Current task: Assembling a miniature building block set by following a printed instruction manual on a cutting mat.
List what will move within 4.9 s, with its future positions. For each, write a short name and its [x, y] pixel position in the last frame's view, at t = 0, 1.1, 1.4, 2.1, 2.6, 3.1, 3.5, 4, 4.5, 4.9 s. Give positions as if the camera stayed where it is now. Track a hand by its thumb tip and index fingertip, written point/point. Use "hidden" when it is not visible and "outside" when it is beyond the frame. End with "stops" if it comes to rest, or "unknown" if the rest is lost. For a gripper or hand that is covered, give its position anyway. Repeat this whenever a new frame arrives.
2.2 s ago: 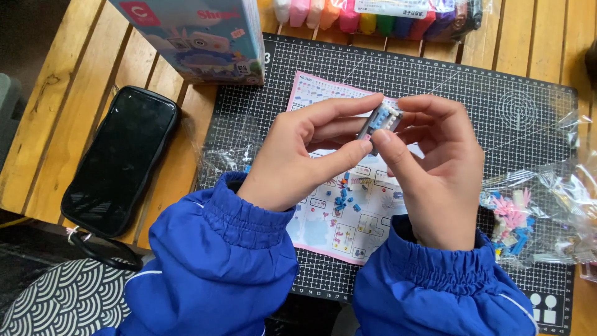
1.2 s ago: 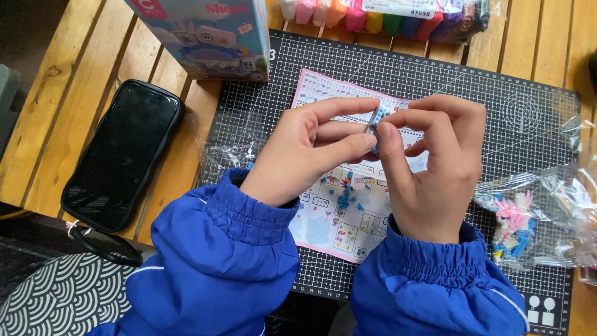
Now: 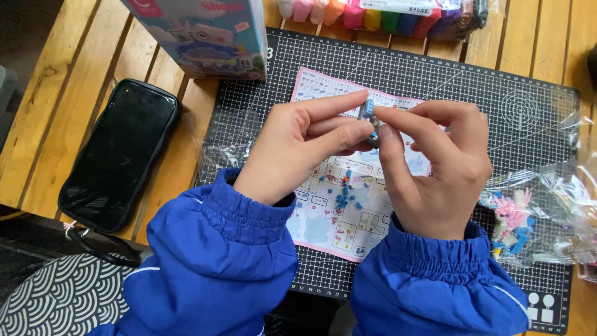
grey plate block assembly: [369, 122] [367, 122] [366, 123] [395, 122] [393, 133] [385, 131] [352, 96] [353, 98] [354, 100] [363, 107]
tiny blue brick: [349, 173] [349, 173] [349, 173] [349, 173] [349, 173] [349, 173] [349, 173] [349, 173] [363, 158] [378, 143]
left hand: [364, 133]/[369, 91] [361, 134]/[366, 95] [359, 135]/[365, 97] [376, 144]/[388, 82] [375, 154]/[397, 105] [367, 148]/[389, 100] [341, 113]/[348, 57] [341, 113]/[352, 67] [342, 116]/[354, 69] [351, 125]/[363, 76]
right hand: [388, 119]/[382, 110] [384, 126]/[379, 111] [379, 128]/[374, 113] [422, 127]/[422, 95] [382, 142]/[395, 123] [387, 140]/[392, 115] [386, 174]/[382, 169] [350, 186]/[347, 182] [347, 183]/[348, 182] [384, 142]/[382, 140]

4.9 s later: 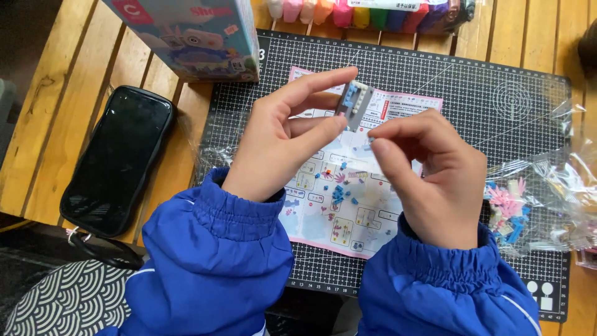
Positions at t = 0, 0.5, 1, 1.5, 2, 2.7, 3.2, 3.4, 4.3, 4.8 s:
grey plate block assembly: [354, 105] [382, 125] [385, 134] [387, 130] [390, 129] [396, 132] [392, 139] [395, 144] [407, 142] [409, 147]
tiny blue brick: [370, 139] [399, 120] hidden hidden hidden hidden hidden hidden hidden hidden
left hand: [343, 122]/[353, 74] [370, 146]/[381, 90] [376, 158]/[389, 103] [379, 159]/[391, 98] [382, 158]/[391, 96] [383, 160]/[396, 102] [380, 159]/[402, 113] [383, 164]/[408, 121] [386, 166]/[404, 98] [389, 169]/[402, 128]
right hand: [377, 138]/[375, 136] [402, 120]/[409, 120] [400, 118]/[407, 115] [403, 120]/[408, 110] [403, 120]/[407, 108] [403, 124]/[424, 102] [398, 134]/[404, 109] [400, 137]/[420, 108] [410, 149]/[420, 109] [410, 144]/[412, 127]

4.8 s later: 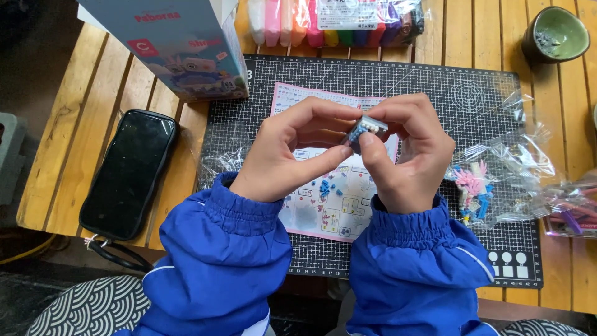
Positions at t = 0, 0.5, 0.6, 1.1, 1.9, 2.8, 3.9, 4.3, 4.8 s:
grey plate block assembly: [366, 133] [310, 104] [305, 113] [306, 115] [305, 113] [303, 111] [299, 102] [302, 103] [305, 105]
left hand: [352, 150]/[357, 117] [297, 106]/[310, 88] [291, 100]/[310, 92] [299, 101]/[310, 89] [305, 104]/[310, 90] [299, 99]/[307, 90] [301, 110]/[306, 88] [305, 112]/[307, 89] [308, 115]/[311, 90]
right hand: [367, 130]/[368, 118] [417, 90]/[391, 85] [424, 90]/[397, 87] [415, 92]/[392, 90] [412, 92]/[388, 91] [378, 102]/[366, 101] [368, 169]/[352, 158] [367, 169]/[348, 160] [359, 170]/[348, 166]

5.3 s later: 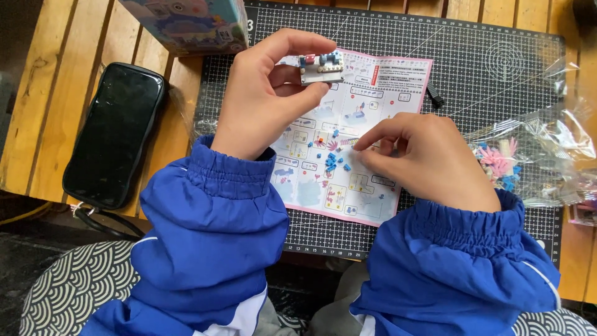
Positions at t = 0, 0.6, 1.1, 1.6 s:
tiny blue brick: [347, 167] [349, 167] [359, 134] [381, 100]
left hand: [320, 86]/[332, 51] [317, 88]/[332, 53] [325, 89]/[338, 57] [331, 91]/[340, 53]
right hand: [359, 155]/[359, 156] [358, 167]/[354, 172] [369, 135]/[364, 137] [391, 98]/[390, 98]

